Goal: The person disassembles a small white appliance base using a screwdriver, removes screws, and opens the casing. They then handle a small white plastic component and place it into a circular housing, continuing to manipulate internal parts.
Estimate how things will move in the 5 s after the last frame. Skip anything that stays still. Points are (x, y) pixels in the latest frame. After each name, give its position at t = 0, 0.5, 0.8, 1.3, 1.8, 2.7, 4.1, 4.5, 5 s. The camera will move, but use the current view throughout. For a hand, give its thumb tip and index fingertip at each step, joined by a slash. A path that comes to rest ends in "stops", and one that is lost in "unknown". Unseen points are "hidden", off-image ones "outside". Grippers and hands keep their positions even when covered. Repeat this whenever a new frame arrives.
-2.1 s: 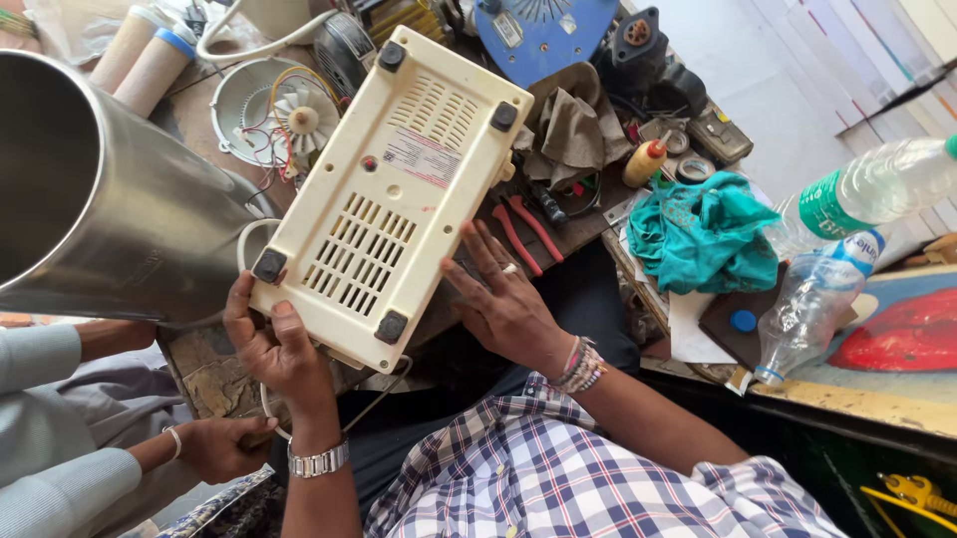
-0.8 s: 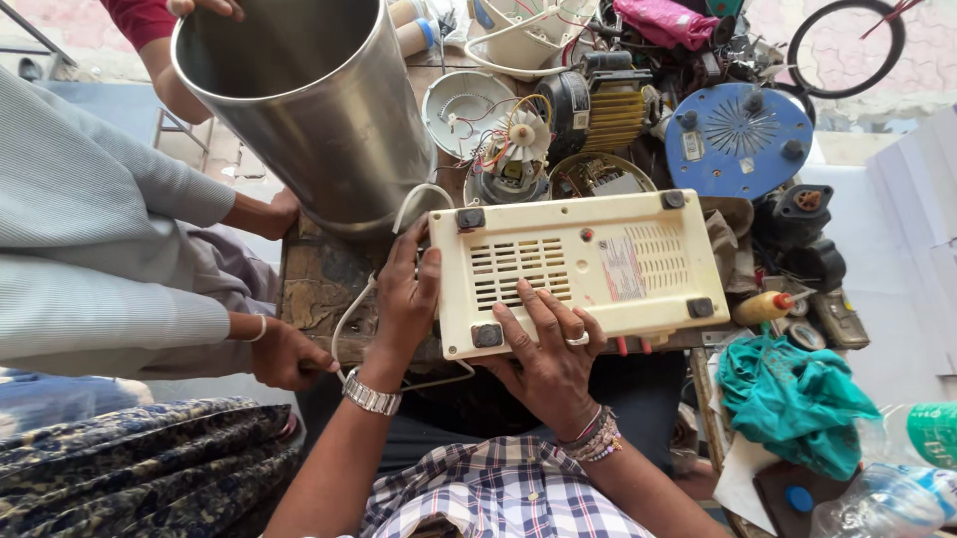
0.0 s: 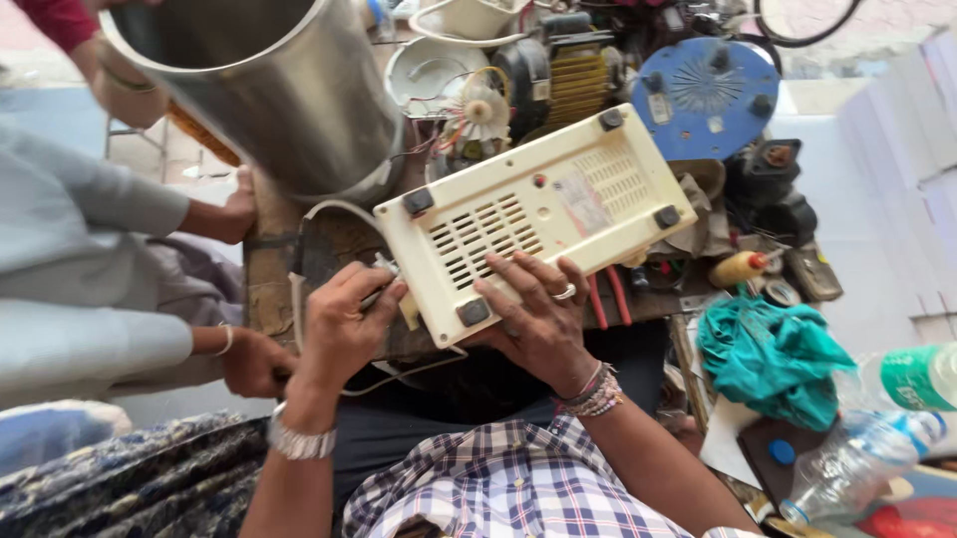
black-handled screwdriver with orange collar: (637, 272) (637, 272) (639, 270) (686, 263) (788, 214) (610, 135) (541, 44) (552, 75) (544, 71)
left hand: (403, 287)/(396, 279) (307, 271)/(163, 305) (477, 217)/(460, 128) (499, 225)/(482, 146) (508, 230)/(479, 162) (507, 231)/(474, 154) (509, 215)/(479, 169) (509, 221)/(480, 183) (508, 215)/(478, 175)
right hand: (469, 330)/(478, 283) (546, 326)/(582, 300) (625, 279)/(648, 261) (673, 267)/(704, 256) (844, 222)/outside (605, 141)/(635, 82) outside outside outside/(495, 22)

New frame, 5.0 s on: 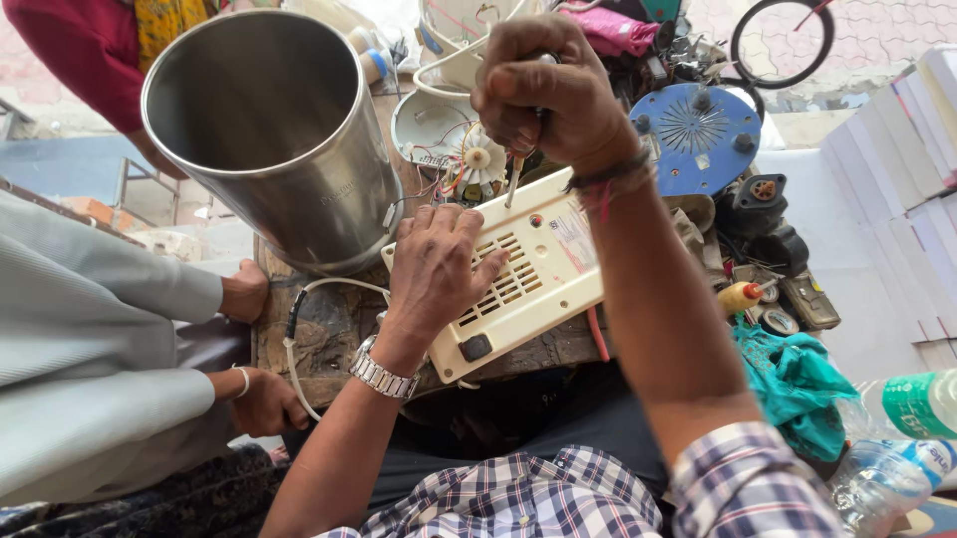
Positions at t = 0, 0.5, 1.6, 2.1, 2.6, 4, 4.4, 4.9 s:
black-handled screwdriver with orange collar: (526, 134) (529, 117) (509, 116) (519, 122) (521, 120) (667, 268) (655, 243) (604, 297)
left hand: (505, 257)/(476, 221) (533, 173)/(526, 152) (523, 173)/(509, 170) (527, 177)/(517, 171) (526, 181)/(516, 171) (511, 206)/(496, 201) (514, 206)/(500, 200) (513, 200)/(504, 195)
right hand: (488, 65)/(483, 92) (529, 115)/(520, 93) (510, 95)/(538, 46) (511, 109)/(495, 98) (494, 99)/(532, 46) (634, 273)/(727, 209) (628, 240)/(705, 176) (629, 265)/(604, 279)

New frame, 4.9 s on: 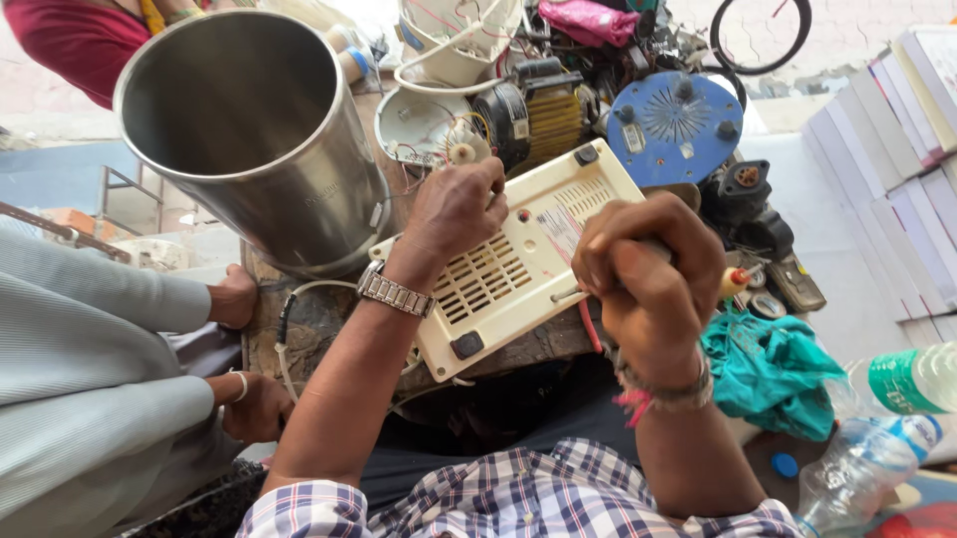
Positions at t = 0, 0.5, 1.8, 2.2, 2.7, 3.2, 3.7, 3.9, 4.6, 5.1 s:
black-handled screwdriver with orange collar: (601, 284) (603, 268) (602, 236) (600, 233) (590, 231) (599, 240) (595, 221) (659, 199) (759, 188) (805, 188)
left hand: (502, 194)/(493, 190) (505, 194)/(494, 185) (566, 293)/(580, 283) (572, 290)/(587, 279) (571, 292)/(583, 284) (570, 298)/(579, 288) (578, 280)/(577, 269) (569, 275)/(575, 244) (559, 275)/(565, 257) (560, 277)/(565, 261)
right hand: (625, 251)/(600, 266) (621, 238)/(602, 243) (615, 246)/(574, 222) (591, 232)/(549, 183) (627, 241)/(592, 213) (586, 242)/(569, 188) (600, 221)/(591, 154) (667, 195)/(689, 124) (761, 175)/(802, 115) (837, 178)/(885, 123)

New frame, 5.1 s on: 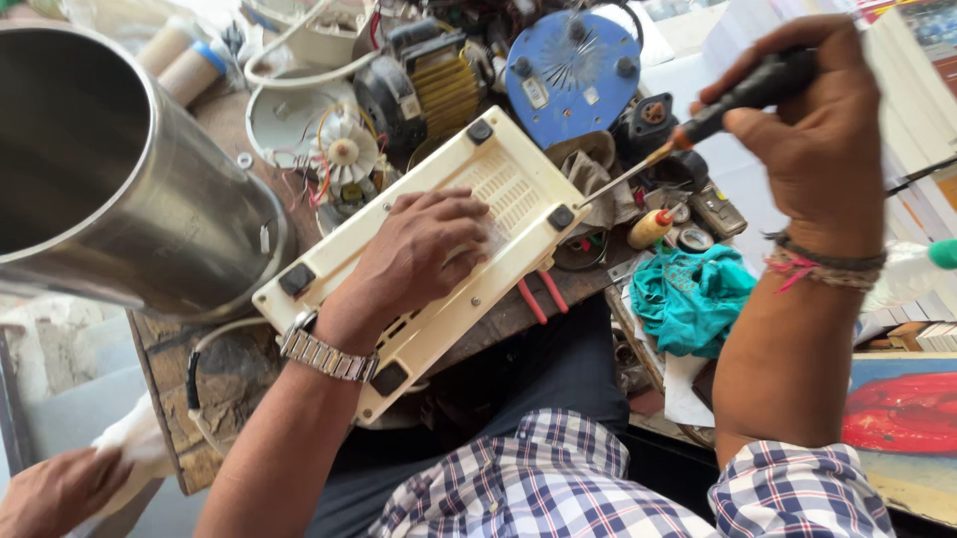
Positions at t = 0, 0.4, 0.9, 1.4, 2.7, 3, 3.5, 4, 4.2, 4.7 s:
black-handled screwdriver with orange collar: (695, 129) (635, 153) (651, 140) (640, 132) (650, 150) (643, 150) (635, 150) (643, 131) (642, 126) (626, 131)
left hand: (480, 262)/(481, 244) (449, 203)/(429, 169) (447, 196)/(414, 166) (443, 176)/(374, 92) (437, 201)/(411, 174) (436, 203)/(412, 178) (436, 196)/(417, 177) (439, 197)/(417, 180) (438, 198)/(416, 180) (437, 198)/(417, 168)
right hand: (723, 113)/(760, 46) (720, 91)/(686, 82) (741, 22)/(711, 45) (717, 43)/(705, 37) (739, 26)/(717, 76) (746, 19)/(699, 69) (727, 88)/(687, 113) (726, 29)/(698, 56) (702, 27)/(699, 22) (693, 26)/(682, 31)

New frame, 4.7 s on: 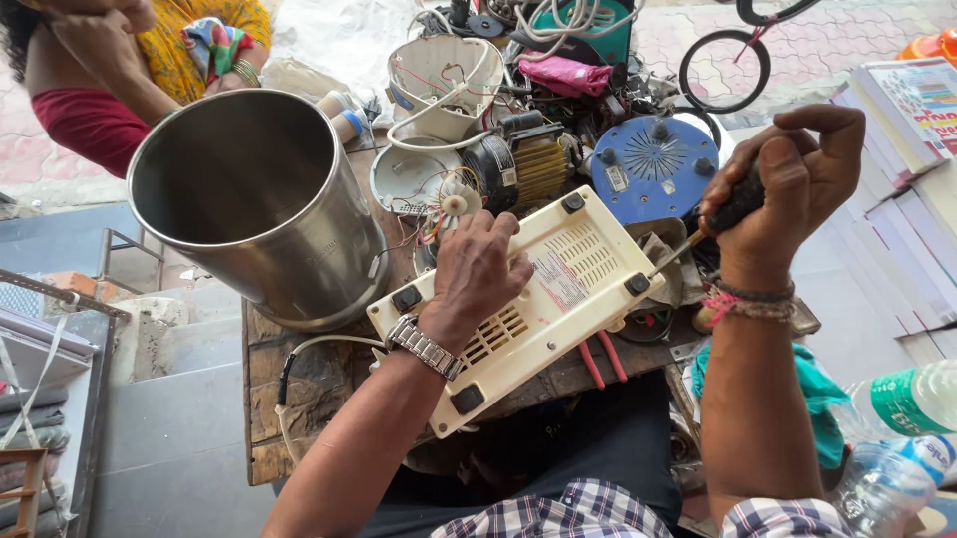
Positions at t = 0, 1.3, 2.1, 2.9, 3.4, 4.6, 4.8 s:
black-handled screwdriver with orange collar: (712, 224) (716, 222) (717, 220) (722, 213) (698, 173) (622, 142) (625, 142)
left hand: (524, 259)/(512, 231) (582, 292)/(569, 216) (538, 263)/(519, 218) (533, 262)/(504, 242) (532, 261)/(496, 252) (529, 264)/(504, 240) (525, 261)/(506, 235)
right hand: (781, 147)/(771, 149) (778, 133)/(761, 141) (776, 139)/(775, 116) (777, 126)/(775, 125) (753, 100)/(756, 113) (650, 32)/(633, 47) (639, 54)/(621, 79)

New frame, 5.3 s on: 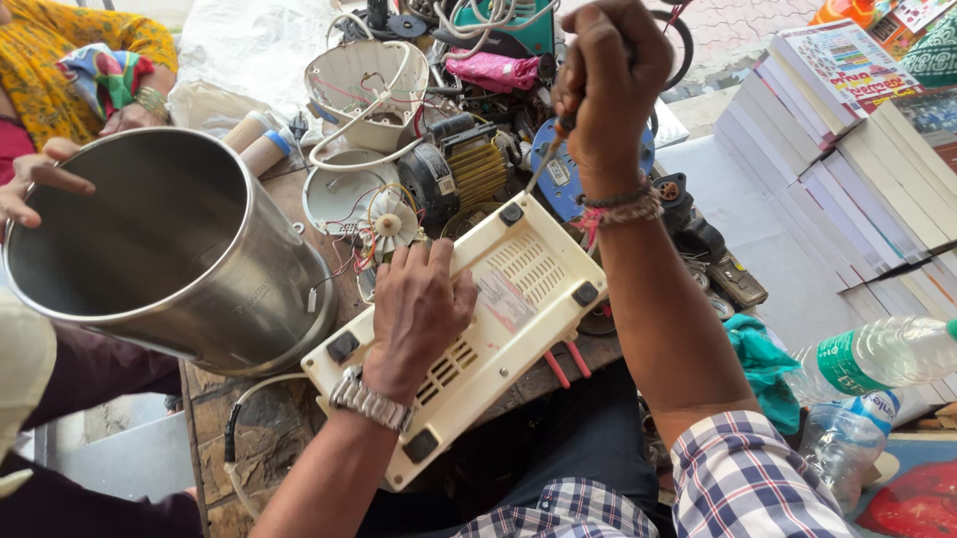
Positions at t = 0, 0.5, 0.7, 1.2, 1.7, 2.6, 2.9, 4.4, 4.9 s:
black-handled screwdriver with orange collar: (564, 129) (587, 149) (588, 150) (582, 135) (569, 128) (553, 130) (559, 134) (560, 130) hidden
left hand: (468, 278)/(447, 257) (470, 284)/(450, 260) (469, 285)/(450, 262) (469, 285)/(451, 256) (469, 281)/(454, 252) (468, 273)/(450, 252) (469, 271)/(452, 247) (458, 256)/(431, 213) (456, 257)/(432, 218)
right hand: (591, 10)/(573, 35) (630, 39)/(612, 65) (631, 44)/(613, 69) (610, 24)/(592, 52) (599, 31)/(577, 54) (549, 112)/(557, 79) (559, 125)/(537, 72) (563, 114)/(550, 88) unknown

